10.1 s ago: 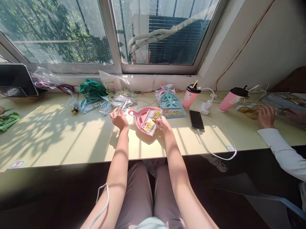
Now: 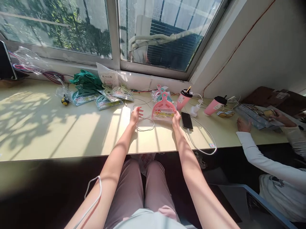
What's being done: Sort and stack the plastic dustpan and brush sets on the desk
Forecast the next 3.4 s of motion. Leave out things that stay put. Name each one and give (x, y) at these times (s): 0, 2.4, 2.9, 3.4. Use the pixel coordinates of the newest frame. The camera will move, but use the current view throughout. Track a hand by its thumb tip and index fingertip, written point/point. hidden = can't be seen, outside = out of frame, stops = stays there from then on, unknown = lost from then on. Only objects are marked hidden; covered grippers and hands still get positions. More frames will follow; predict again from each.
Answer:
lime green dustpan: (121, 93) hidden (147, 101) (146, 104)
lime green brush with gray bristles: (121, 94) hidden (148, 102) (147, 106)
clear plastic bag: (122, 94) hidden (148, 104) (147, 108)

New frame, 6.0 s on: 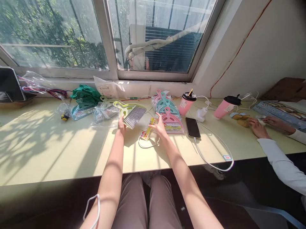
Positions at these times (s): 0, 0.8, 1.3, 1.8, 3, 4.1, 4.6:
lime green dustpan: (130, 113) (140, 115) (140, 119) (139, 122) (149, 123) (151, 123) (151, 124)
lime green brush with gray bristles: (132, 114) (140, 119) (150, 128) (162, 125) (150, 125) stops
left hand: (121, 112)/(128, 114) (131, 113)/(134, 113) unknown
right hand: (149, 125)/(153, 116) (157, 119)/(156, 118) (158, 118)/(155, 124) (171, 116)/(168, 120) (157, 117)/(157, 118) (158, 117)/(157, 116) (155, 116)/(155, 116)

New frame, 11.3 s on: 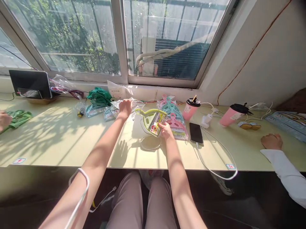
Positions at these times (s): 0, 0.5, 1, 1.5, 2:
lime green dustpan: (152, 121) (159, 119) (160, 117) (155, 113) (164, 114)
lime green brush with gray bristles: (153, 122) (160, 119) (160, 117) (157, 115) (165, 116)
yellow printed label card: (157, 125) (162, 122) (162, 121) (159, 121) (166, 121)
clear plastic bag: (132, 106) (141, 105) (154, 100) (155, 107) (162, 110)
left hand: (132, 102)/(132, 105) (139, 105)/(141, 106) (155, 113)/(157, 109) (146, 110)/(158, 114) (156, 119)/(158, 117)
right hand: (161, 117)/(161, 117) (161, 120)/(165, 121) (160, 119)/(163, 119) (158, 118)/(160, 119) (166, 118)/(165, 120)

